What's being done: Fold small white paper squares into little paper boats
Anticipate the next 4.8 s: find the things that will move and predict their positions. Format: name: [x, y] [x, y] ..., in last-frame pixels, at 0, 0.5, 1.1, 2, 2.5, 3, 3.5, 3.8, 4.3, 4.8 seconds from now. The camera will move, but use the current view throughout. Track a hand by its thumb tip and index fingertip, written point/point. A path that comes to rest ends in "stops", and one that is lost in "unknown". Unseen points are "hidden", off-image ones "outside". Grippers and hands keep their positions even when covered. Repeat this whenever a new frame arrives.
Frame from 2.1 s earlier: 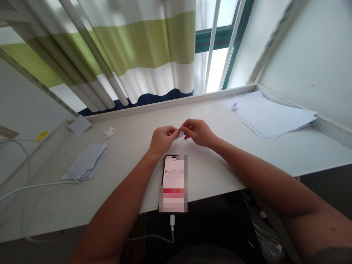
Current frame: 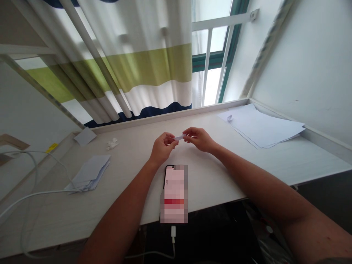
small white paper boat: [179, 138] [181, 135] [232, 125] [241, 122] stops
small white paper square: hidden hidden hidden hidden hidden [85, 174] [80, 174] [81, 168] [168, 128] [175, 136]
left hand: [180, 142]/[175, 139] [179, 140]/[177, 142] [225, 127]/[225, 129] [228, 117]/[227, 117] [79, 180]/[79, 169] [84, 192]/[87, 181] [76, 185]/[84, 180] [67, 171]/[64, 162] [163, 131]/[161, 134] [171, 134]/[168, 137]
right hand: [182, 138]/[182, 135] [182, 136]/[182, 131] [234, 126]/[233, 128] [241, 122]/[234, 114] [99, 185]/[94, 176] unknown

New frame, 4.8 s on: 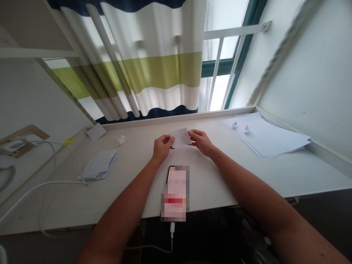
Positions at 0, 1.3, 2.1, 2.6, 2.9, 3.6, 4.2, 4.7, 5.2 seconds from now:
left hand: [177, 136]/[174, 138] [184, 142]/[184, 141] [184, 142]/[183, 143] [182, 140]/[180, 139] [181, 137]/[178, 138] [178, 135]/[176, 139] [179, 137]/[177, 140] [179, 138]/[177, 141] [180, 138]/[179, 142]
right hand: [187, 130]/[187, 134] [181, 137]/[185, 140] [182, 134]/[183, 140] [182, 133]/[183, 140] [180, 135]/[183, 142] [178, 137]/[183, 146] [177, 138]/[183, 144] [179, 138]/[184, 138] [179, 139]/[183, 141]

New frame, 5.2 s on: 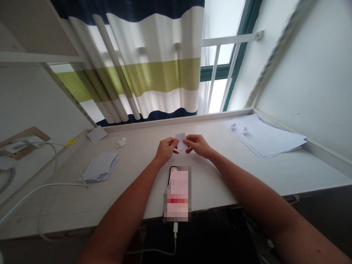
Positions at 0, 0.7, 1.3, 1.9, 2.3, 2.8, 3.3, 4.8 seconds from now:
left hand: [182, 139]/[180, 144] [183, 144]/[182, 139] [185, 146]/[182, 140] [185, 143]/[183, 146] [186, 144]/[182, 147] [183, 141]/[179, 145] [183, 141]/[181, 139] [187, 144]/[184, 147]

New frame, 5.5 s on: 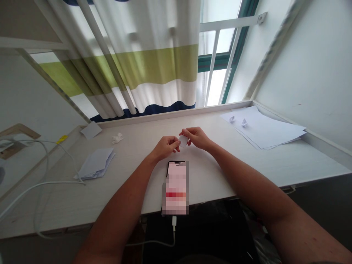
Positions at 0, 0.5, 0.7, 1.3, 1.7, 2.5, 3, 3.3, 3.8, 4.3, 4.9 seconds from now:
small white paper square: [183, 141] [180, 139] [181, 137] [174, 130] [175, 131] [167, 128] [175, 135] [174, 137] [176, 136] stops
left hand: [183, 142]/[180, 147] [182, 135]/[180, 139] [181, 134]/[179, 138] [173, 127]/[170, 132] [175, 129]/[172, 132] [174, 126]/[172, 130] [176, 132]/[175, 136] [175, 131]/[176, 136] [176, 134]/[178, 135] [175, 130]/[176, 135] [178, 131]/[179, 135]
right hand: [181, 129]/[181, 137] [177, 132]/[181, 138] [178, 130]/[182, 135] [176, 134]/[179, 141] [177, 133]/[179, 136] [174, 133]/[177, 139] [178, 135]/[178, 136] [178, 138]/[172, 134] [177, 140]/[175, 131] [178, 137]/[175, 136] [176, 137]/[175, 131]

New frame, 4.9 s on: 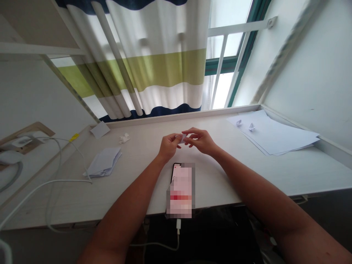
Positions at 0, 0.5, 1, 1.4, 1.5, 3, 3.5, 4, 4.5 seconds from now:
left hand: [184, 134]/[185, 137] [187, 134]/[189, 138] [191, 141]/[192, 139] [190, 141]/[187, 140] [191, 141]/[188, 141] [188, 136]/[187, 139] [185, 134]/[185, 136] stops
right hand: [182, 140]/[181, 133] [184, 136]/[184, 137] [185, 138]/[186, 138] [184, 137]/[184, 138] [184, 138]/[185, 140] [187, 133]/[186, 136] [184, 136]/[185, 142] [183, 136]/[192, 143] [182, 135]/[185, 141]

